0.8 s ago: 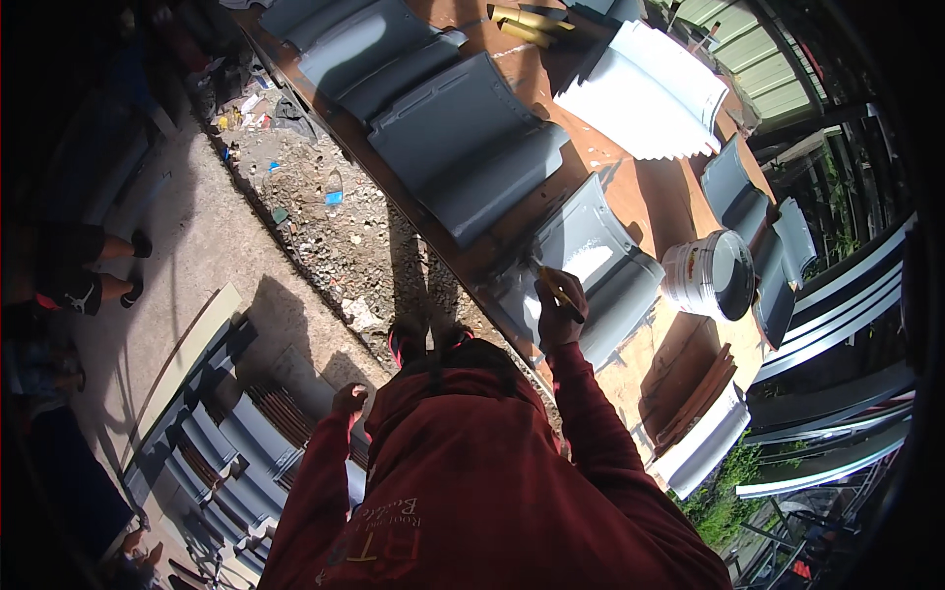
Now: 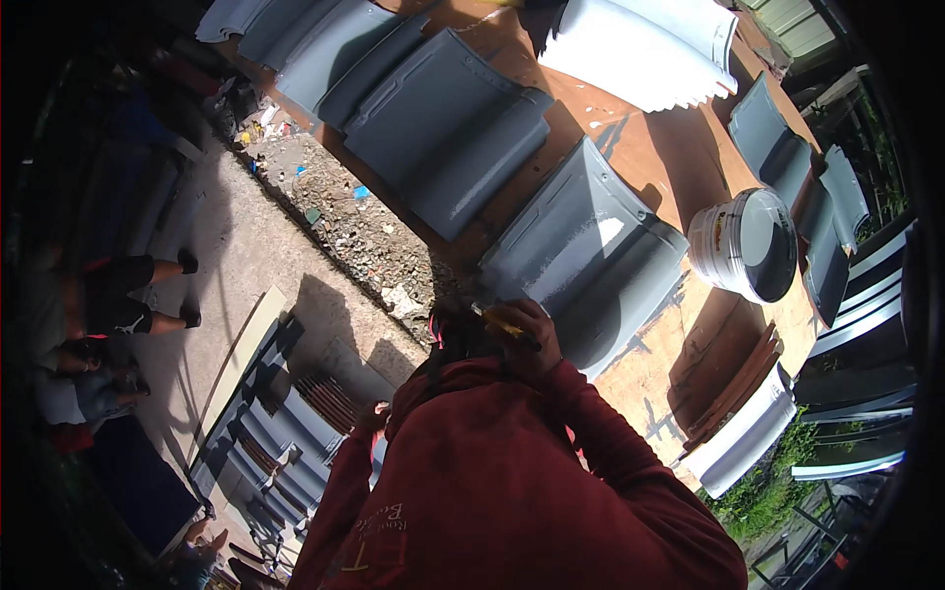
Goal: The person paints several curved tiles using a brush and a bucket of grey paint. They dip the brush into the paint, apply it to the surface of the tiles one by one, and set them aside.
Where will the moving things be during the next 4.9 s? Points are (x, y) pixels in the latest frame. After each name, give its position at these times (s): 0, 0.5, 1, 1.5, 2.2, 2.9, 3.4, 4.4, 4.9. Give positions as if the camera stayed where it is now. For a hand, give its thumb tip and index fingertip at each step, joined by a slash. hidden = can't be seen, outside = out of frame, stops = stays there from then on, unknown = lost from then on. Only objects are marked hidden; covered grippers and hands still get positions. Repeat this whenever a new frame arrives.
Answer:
yellow-handled paintbrush: (499, 320) (557, 278) (645, 191) (550, 301) (541, 317) (637, 223) (541, 307) (629, 228) (575, 292)
left hand: (388, 409)/(386, 402) (392, 391)/(390, 384) (410, 410)/(406, 404) (406, 398)/(402, 391) (394, 390)/(395, 384) (394, 402)/(393, 394) (390, 390)/(388, 383) (399, 404)/(395, 396) (414, 423)/(410, 417)
right hand: (500, 323)/(501, 307) (551, 275)/(553, 257) (640, 192)/(647, 180) (546, 308)/(547, 295) (535, 331)/(538, 316) (628, 225)/(632, 217) (539, 319)/(539, 304) (624, 227)/(628, 215) (567, 298)/(571, 288)

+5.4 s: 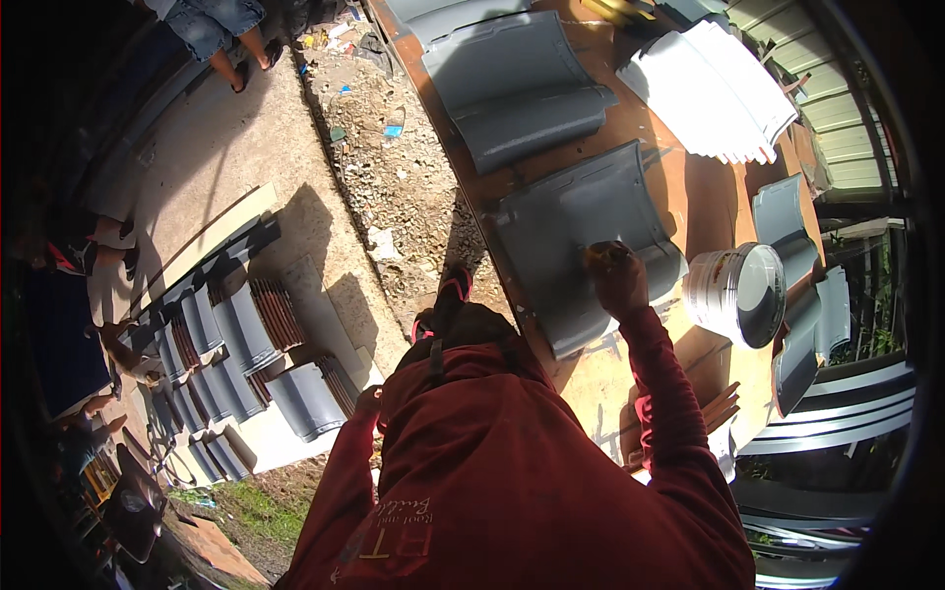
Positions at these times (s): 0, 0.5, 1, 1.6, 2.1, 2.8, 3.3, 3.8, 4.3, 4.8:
yellow-handled paintbrush: (602, 254) (486, 234) (474, 275) (481, 282) (470, 260) (487, 295) (476, 271) (567, 259) (603, 271) (661, 302)
left hand: (389, 390)/(384, 385) (389, 365)/(385, 357) (426, 369)/(421, 363) (415, 375)/(408, 368) (420, 370)/(414, 371) (417, 376)/(412, 372) (422, 379)/(417, 374) (379, 319)/(383, 313) unknown
right hand: (590, 258)/(593, 252) (490, 240)/(482, 236) (483, 273)/(482, 271) (502, 292)/(504, 286) (485, 261)/(485, 253) (497, 309)/(494, 300) (483, 285)/(483, 272) (567, 248)/(562, 244) (601, 285)/(601, 260) (688, 318)/(676, 301)

